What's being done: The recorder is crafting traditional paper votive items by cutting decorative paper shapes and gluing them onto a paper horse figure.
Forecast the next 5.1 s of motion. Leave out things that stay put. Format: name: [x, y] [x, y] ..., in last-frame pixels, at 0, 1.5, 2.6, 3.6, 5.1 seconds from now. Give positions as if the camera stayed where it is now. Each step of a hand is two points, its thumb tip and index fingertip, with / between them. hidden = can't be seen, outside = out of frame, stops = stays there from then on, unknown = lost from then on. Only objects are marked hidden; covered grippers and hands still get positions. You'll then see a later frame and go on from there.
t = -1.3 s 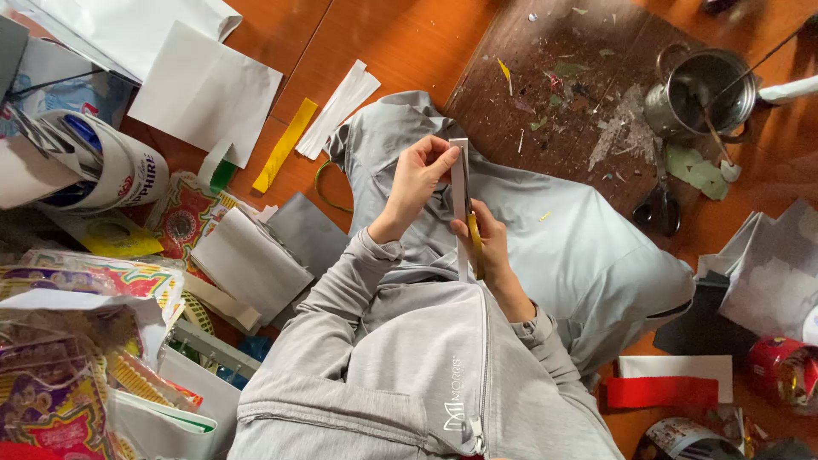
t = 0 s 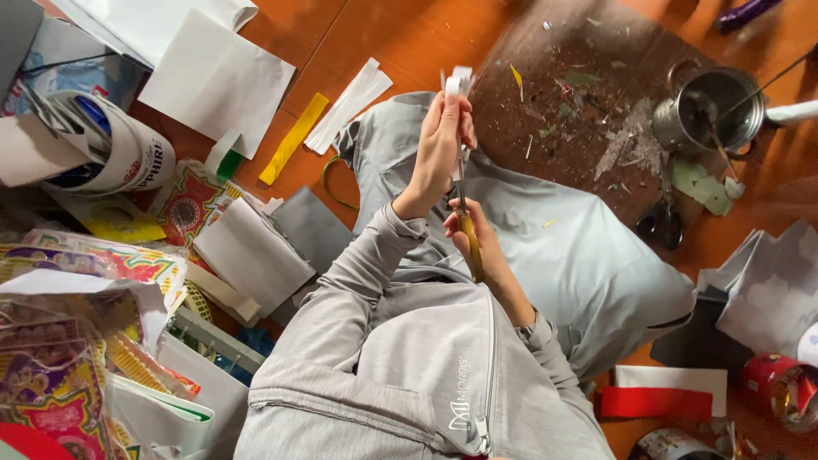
yellow-handled scissors: [467, 220] [468, 228] [475, 221] [476, 221] [547, 159]
narrow white paper strip: [458, 121] [454, 140] [473, 151] [483, 181] [432, 97]
left hand: [450, 96]/[467, 109] [447, 119]/[459, 136] [473, 128]/[470, 128] [480, 147]/[480, 146] [381, 139]/[398, 131]
right hand: [449, 232]/[452, 204] [449, 223]/[454, 210] [461, 218]/[466, 207] [466, 219]/[471, 203] [534, 180]/[542, 156]

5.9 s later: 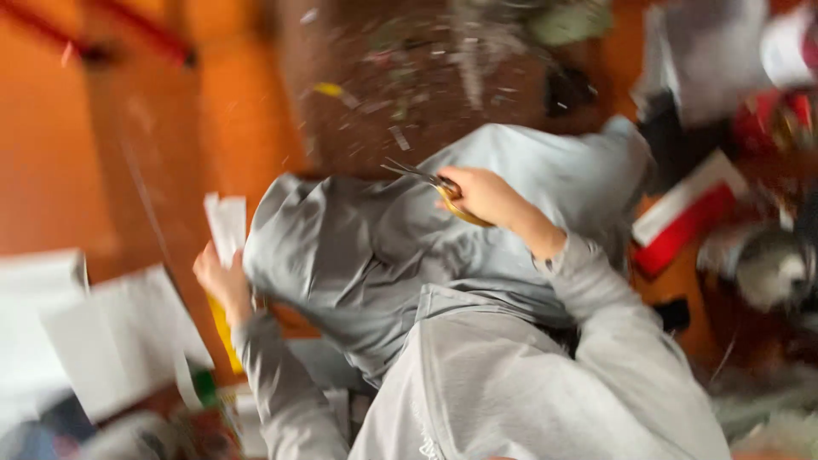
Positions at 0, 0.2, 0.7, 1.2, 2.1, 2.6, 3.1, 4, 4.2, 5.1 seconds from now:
yellow-handled scissors: [445, 190] [492, 124] [486, 92] [499, 88] [538, 81] stops
white paper sheet with zigzag edge: [684, 198] [684, 198] [684, 198] [684, 198] [690, 196] [719, 219] [726, 204] [758, 213] outside [736, 314]
round printed tin of paper scraps: [759, 266] [759, 266] [759, 266] [759, 266] [759, 266] [759, 266] [759, 266] [759, 266] [759, 266] [711, 312]
left hand: [238, 252]/[211, 242] [241, 229]/[226, 218] [455, 242]/[460, 223] [462, 256]/[461, 220] [452, 227]/[451, 222] [451, 224]/[449, 222] [450, 226]/[448, 223] [444, 216]/[443, 213] stops
right hand: [438, 207]/[438, 179] [478, 141]/[488, 127] [471, 99]/[474, 91] [475, 101]/[480, 86] [613, 214]/[650, 212] [702, 254]/[702, 252] [717, 231]/[714, 224] [742, 264]/[741, 264] [800, 308]/outside [666, 309]/[661, 310]

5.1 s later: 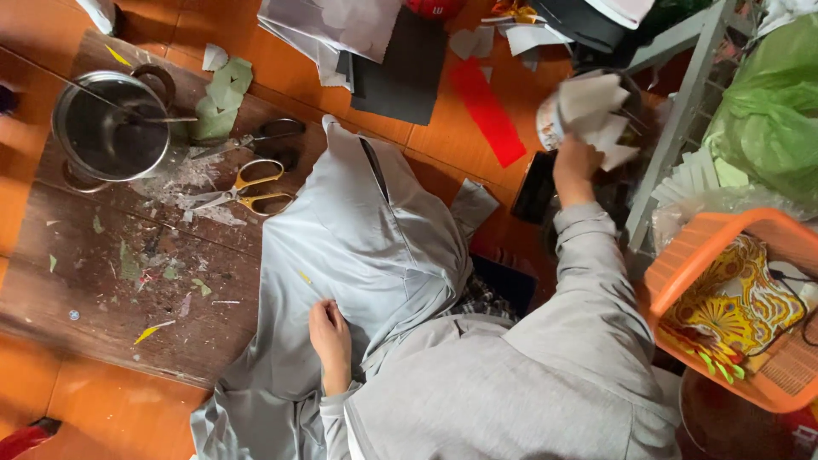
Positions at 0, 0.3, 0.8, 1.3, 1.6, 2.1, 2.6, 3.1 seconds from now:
white paper sheet with zigzag edge: [592, 102] [612, 106] [606, 90] stops
red paper strip: [487, 111] [487, 111] [473, 101] [480, 103] [473, 92] [474, 66] stops
round printed tin of paper scraps: [578, 120] [601, 126] [606, 107] stops
right hand: [567, 140]/[567, 142] [551, 122]/[569, 86] [464, 151]/[464, 130] [468, 150]/[468, 126] [489, 96]/[490, 91] outside [592, 3]/[590, 4] [342, 80]/[330, 74]

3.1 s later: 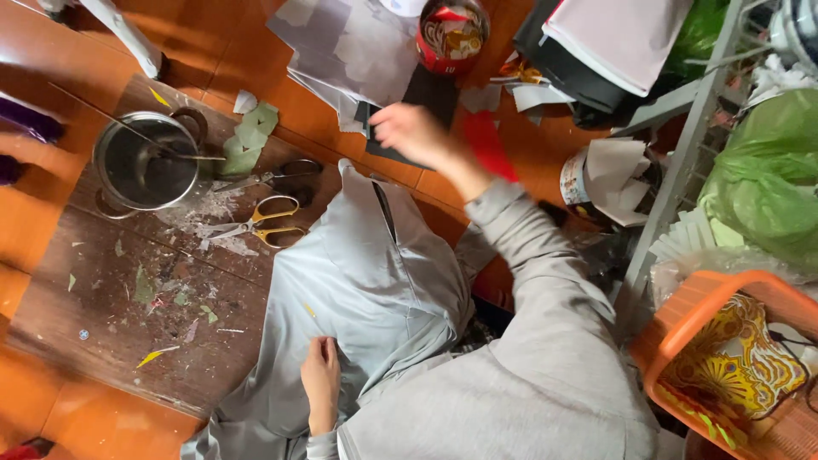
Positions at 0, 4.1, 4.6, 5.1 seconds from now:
plastic packet of colorful decorative papers: hidden hidden outside [242, 347]
right hand: [382, 131]/[372, 123] [333, 248]/[323, 238] [332, 263]/[321, 254] [342, 324]/[325, 319]

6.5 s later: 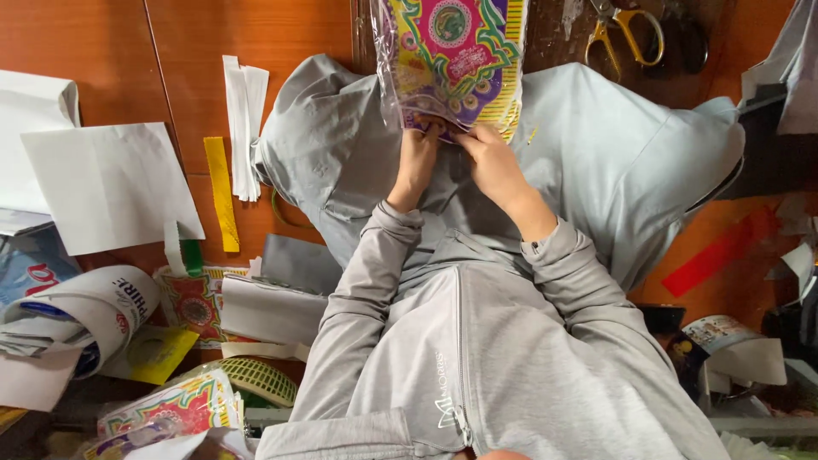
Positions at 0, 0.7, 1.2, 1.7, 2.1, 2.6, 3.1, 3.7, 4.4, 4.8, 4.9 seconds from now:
plastic packet of colorful decorative papers: [450, 38] [442, 32] [439, 39] [444, 39] [443, 50] [443, 50] [445, 52] stops
left hand: [440, 123]/[446, 120] [399, 93]/[419, 94] [437, 116]/[422, 88] [438, 113]/[432, 95] [433, 119]/[438, 106] [431, 117]/[437, 110] [432, 120]/[437, 112] stops
right hand: [471, 151]/[455, 135] [461, 138]/[462, 130] [464, 127]/[471, 128] [466, 127]/[473, 133] [471, 136]/[472, 134] [478, 133]/[477, 130] [472, 142]/[476, 139] stops

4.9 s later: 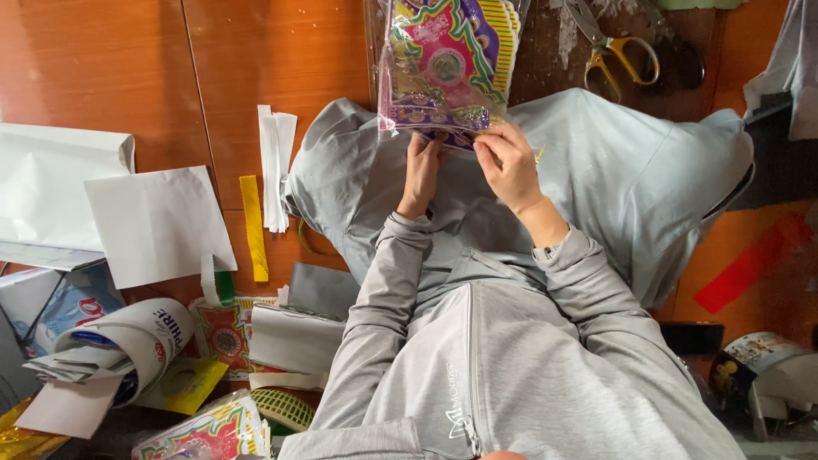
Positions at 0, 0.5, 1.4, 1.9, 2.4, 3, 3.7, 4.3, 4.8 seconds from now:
left hand: [440, 132]/[443, 122] [441, 129]/[444, 121] [445, 128]/[446, 125] [456, 136]/[450, 128] [457, 137]/[450, 121] [457, 132]/[443, 106] [452, 124]/[440, 100] stops
right hand: [477, 145]/[479, 140] [472, 148]/[481, 135] [480, 142]/[489, 139] [479, 139]/[476, 133] [473, 141]/[466, 132] [473, 131]/[474, 130] [471, 128]/[466, 121] [468, 130]/[474, 128] [469, 133]/[463, 123]

